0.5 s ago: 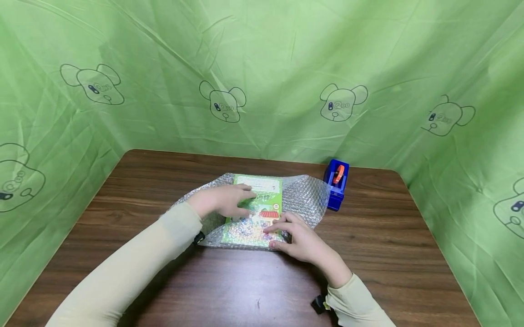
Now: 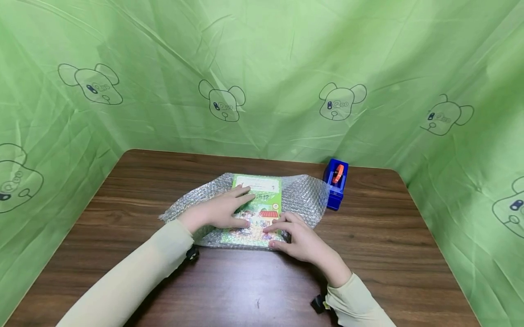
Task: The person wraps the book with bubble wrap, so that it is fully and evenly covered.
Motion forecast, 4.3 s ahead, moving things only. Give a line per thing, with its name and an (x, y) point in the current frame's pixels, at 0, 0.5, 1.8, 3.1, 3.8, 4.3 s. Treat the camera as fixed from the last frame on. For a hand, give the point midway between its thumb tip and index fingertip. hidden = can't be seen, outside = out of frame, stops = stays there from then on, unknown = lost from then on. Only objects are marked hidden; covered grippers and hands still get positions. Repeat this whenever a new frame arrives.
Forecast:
right hand: (266, 241) (266, 241) (265, 241) (272, 237) (305, 217) (320, 224)

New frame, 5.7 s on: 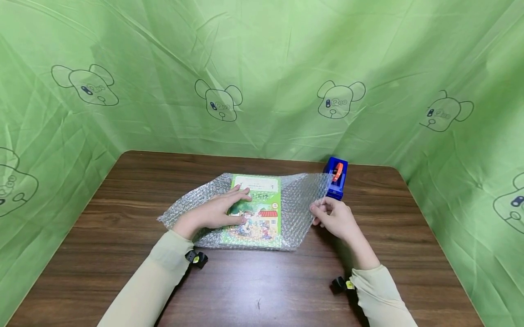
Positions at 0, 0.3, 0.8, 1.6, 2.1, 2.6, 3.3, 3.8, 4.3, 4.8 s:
clear bubble wrap sheet: (253, 210) (252, 209) (245, 209) (238, 210) stops
right hand: (311, 209) (306, 203) (295, 199) (272, 196) (260, 201) (260, 209) (264, 201) (260, 206) stops

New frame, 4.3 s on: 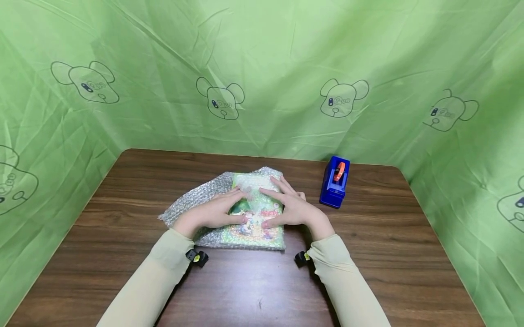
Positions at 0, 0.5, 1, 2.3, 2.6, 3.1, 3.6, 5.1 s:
left hand: (248, 210) (244, 207) (246, 209) (246, 217) (239, 214) (197, 193) (184, 191) (179, 207)

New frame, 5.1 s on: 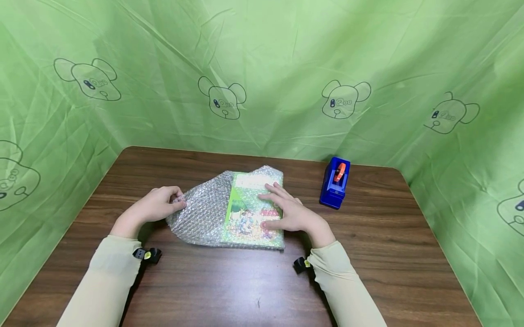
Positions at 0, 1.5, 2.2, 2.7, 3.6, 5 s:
clear bubble wrap sheet: (236, 209) (252, 209) stops
left hand: (179, 206) (229, 192) (255, 205) (257, 209) (255, 213) (247, 216)

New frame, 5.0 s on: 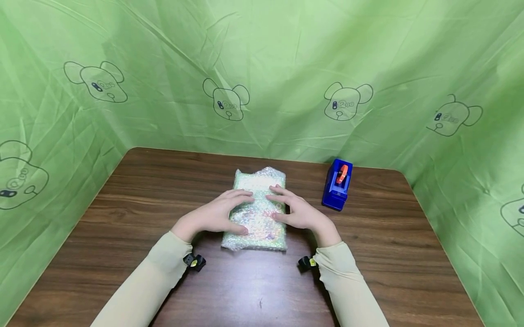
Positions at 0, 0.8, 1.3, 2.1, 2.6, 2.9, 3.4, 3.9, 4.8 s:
right hand: (268, 207) (268, 207) (270, 201) (334, 178) (345, 184) (342, 190) (338, 192) (342, 185) (340, 199)

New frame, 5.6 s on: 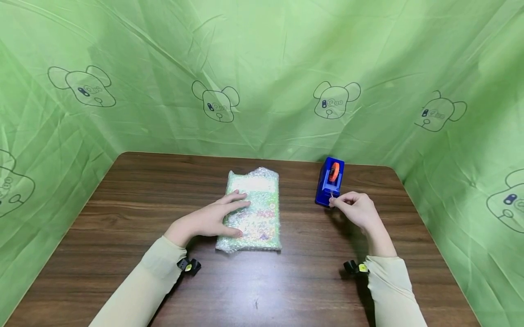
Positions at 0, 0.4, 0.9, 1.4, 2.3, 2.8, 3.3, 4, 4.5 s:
strip of clear tape: (332, 194) (331, 198) (332, 198) (332, 198) (332, 202) (335, 206) (329, 207) (314, 203) (306, 201)
right hand: (331, 203) (331, 204) (332, 204) (332, 203) (334, 207) (337, 213) (331, 213) (316, 207) (308, 205)

